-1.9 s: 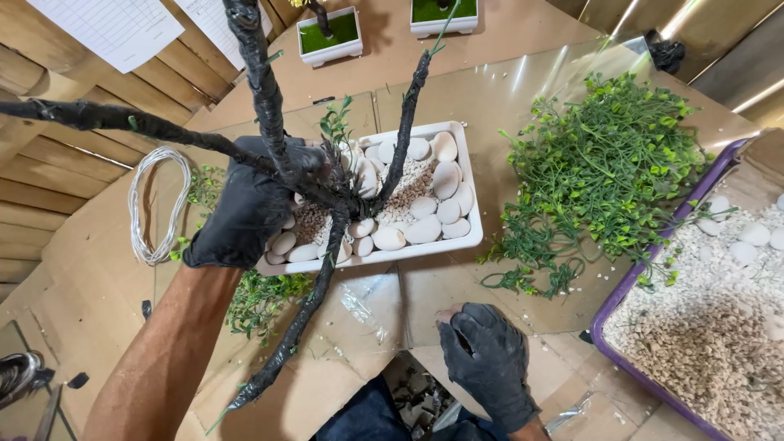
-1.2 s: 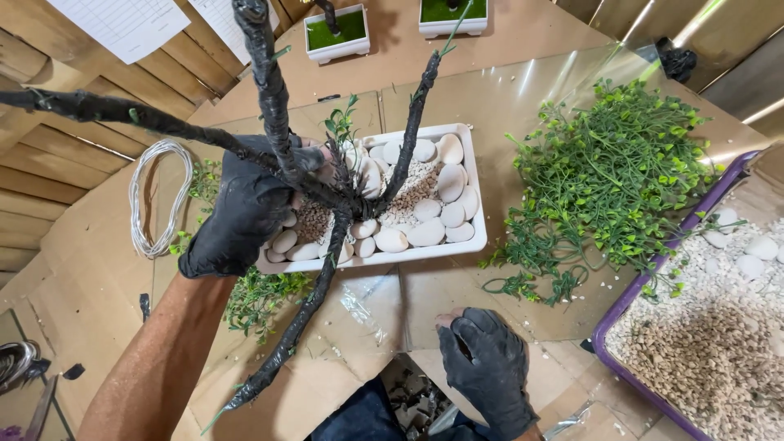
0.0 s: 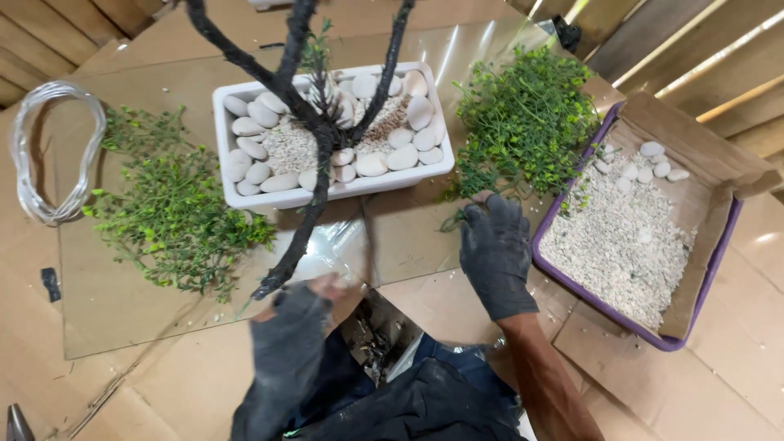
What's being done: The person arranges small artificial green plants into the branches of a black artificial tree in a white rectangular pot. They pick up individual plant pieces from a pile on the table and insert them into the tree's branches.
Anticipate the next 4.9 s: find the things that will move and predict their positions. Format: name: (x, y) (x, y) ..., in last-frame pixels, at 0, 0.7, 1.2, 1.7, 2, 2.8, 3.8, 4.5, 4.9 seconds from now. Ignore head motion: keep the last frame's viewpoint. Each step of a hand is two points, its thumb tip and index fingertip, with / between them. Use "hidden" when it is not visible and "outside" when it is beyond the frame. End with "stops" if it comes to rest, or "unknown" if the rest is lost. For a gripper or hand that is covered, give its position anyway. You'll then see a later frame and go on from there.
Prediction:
green plastic sprig: (458, 218) (434, 229) (402, 208) (407, 211) (395, 227) (393, 205) (422, 131) (458, 101) (458, 36)
left hand: (317, 285)/(313, 308) (419, 252)/(418, 223) (386, 245)/(400, 230) (387, 265)/(396, 238) (376, 284)/(387, 258) (380, 270)/(385, 249) (373, 187)/(395, 167) (365, 230)/(395, 214) (176, 192)/(172, 200)
right hand: (464, 224)/(470, 211) (457, 235)/(435, 221) (428, 252)/(439, 220) (417, 253)/(427, 230) (415, 256)/(424, 239) (400, 238)/(406, 242) (415, 157)/(419, 152) (441, 135)/(440, 138) (432, 88)/(427, 100)

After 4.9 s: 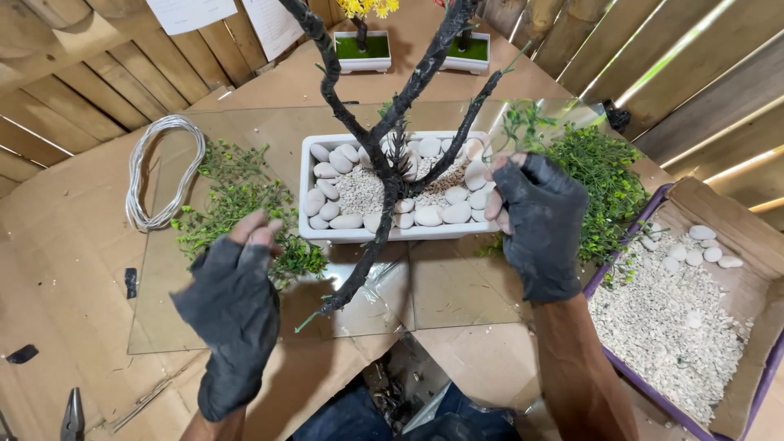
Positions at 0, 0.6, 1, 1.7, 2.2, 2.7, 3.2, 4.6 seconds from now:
green plastic sprig: (524, 124) (434, 52) (420, 57) (406, 60) (399, 68) (396, 70) (395, 73) (385, 80)
left hand: (268, 223)/(262, 229) (337, 95)/(338, 88) (371, 96)/(379, 86) (359, 133)/(383, 122) (380, 121)/(387, 103) (380, 140)/(382, 98) (382, 115)/(382, 109) (380, 117)/(369, 88)
right hand: (496, 163)/(490, 172) (428, 102)/(428, 100) (457, 101)/(474, 106) (427, 96)/(442, 110) (420, 106)/(442, 123) (413, 107)/(410, 119) (415, 105)/(444, 129) (405, 112)/(399, 117)

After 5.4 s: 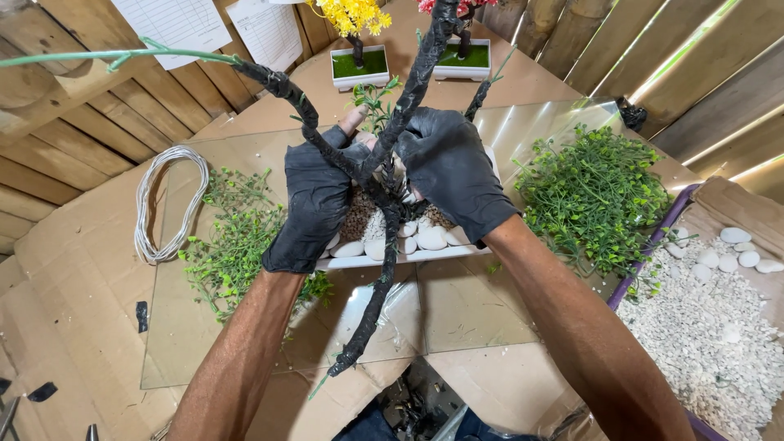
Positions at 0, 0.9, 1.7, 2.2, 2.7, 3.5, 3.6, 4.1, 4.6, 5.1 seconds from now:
green plastic sprig: hidden hidden hidden hidden hidden (562, 277) (563, 273) (571, 268) (580, 274) (600, 271)
left hand: (372, 139)/(354, 107) (358, 143)/(360, 116) (352, 199)/(349, 181) (374, 216)/(366, 198) (373, 208)/(365, 200) (305, 208)/(340, 195) (339, 222)/(348, 197) (313, 227)/(341, 203) (367, 312)/(351, 333) (449, 286)/(473, 279)
right hand: (401, 128)/(396, 144) (402, 136)/(400, 152) (512, 291)/(509, 278) (485, 313)/(488, 307) (511, 309)/(514, 300) (573, 267)/(574, 249) (586, 270)/(591, 260) (604, 265)/(613, 252) (610, 270)/(621, 259) (633, 276)/(639, 288)

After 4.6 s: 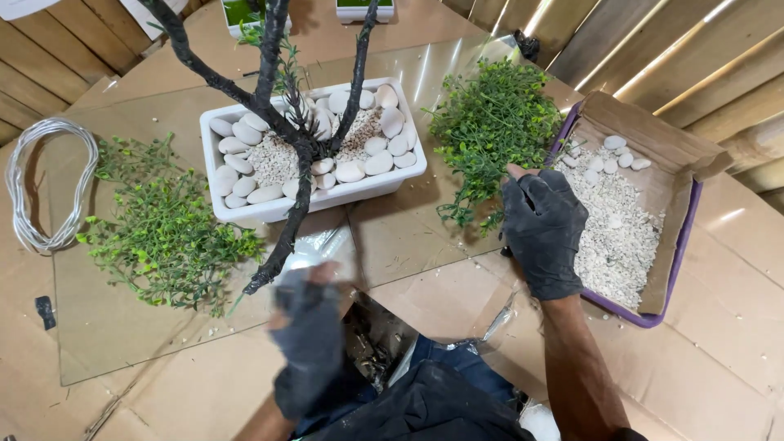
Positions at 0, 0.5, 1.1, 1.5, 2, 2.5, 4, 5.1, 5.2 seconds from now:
green plastic sprig: (483, 186) (500, 181) (493, 166) (517, 160) (470, 183) (461, 209) (411, 112) (227, 30) (231, 29)
green plastic sprig: (456, 213) (455, 219) (465, 214) (449, 220) hidden hidden (394, 232) stops
left hand: (300, 265)/(286, 288) (383, 232)/(403, 221) (485, 226)/(447, 178) (429, 234)/(432, 216) (445, 224)/(442, 194) (455, 228)/(450, 199) (278, 286)/(285, 272) (232, 68)/(222, 32) (236, 74)/(226, 36)
right hand: (506, 177)/(514, 165) (527, 180)/(532, 190) (520, 179)/(514, 174) (537, 175)/(537, 171) (502, 205)/(490, 211) (490, 230)/(473, 243) (416, 165)/(416, 154) (269, 15)/(262, 16) (268, 18)/(262, 19)

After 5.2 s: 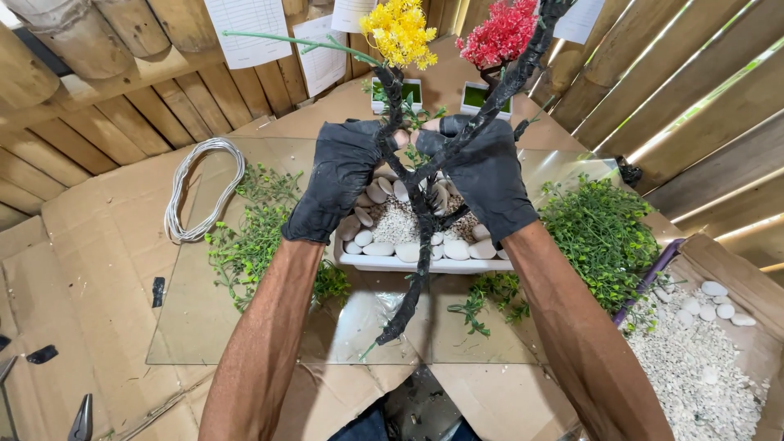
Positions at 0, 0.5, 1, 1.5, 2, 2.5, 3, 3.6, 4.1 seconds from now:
green plastic sprig: (412, 119) (415, 127) (416, 129) (413, 132) (415, 133) stops
left hand: (395, 148)/(399, 120) (393, 185)/(399, 146) (409, 171)/(413, 148) (406, 176)/(406, 154) (416, 174)/(402, 152) (420, 169)/(406, 148) (406, 178)/(393, 161) (406, 182)/(393, 164) (411, 171)/(399, 153)
right hand: (447, 119)/(443, 119) (476, 137)/(474, 142) (452, 173)/(454, 161) (446, 175)/(447, 163) (444, 177)/(445, 164) (443, 177)/(445, 159) (439, 180)/(442, 164) (439, 180)/(440, 161) (441, 177)/(445, 157)

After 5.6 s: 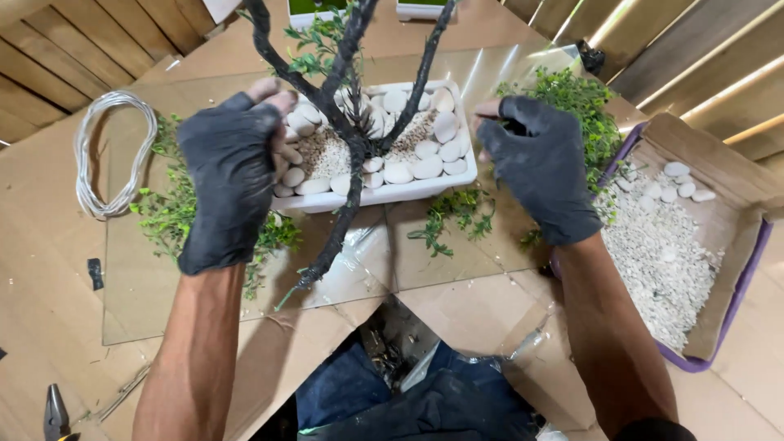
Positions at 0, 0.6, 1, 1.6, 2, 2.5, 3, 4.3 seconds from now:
green plastic sprig: (432, 233) (432, 233) (433, 236) (418, 222) (441, 210) (452, 211) (469, 112) (395, 20)
left hand: (278, 99)/(276, 84) (396, 255)/(391, 237) (408, 257)/(406, 251) (403, 246)/(397, 243) (422, 236)/(422, 228) (426, 228)/(431, 231) (326, 270)/(328, 285) (338, 116)/(331, 56)
right hand: (482, 118)/(476, 107) (430, 255)/(440, 240) (429, 254)/(435, 240) (447, 230)/(454, 217) (489, 216)/(495, 192) (452, 227)/(455, 207) (452, 149)/(451, 150) (407, 45)/(417, 65)

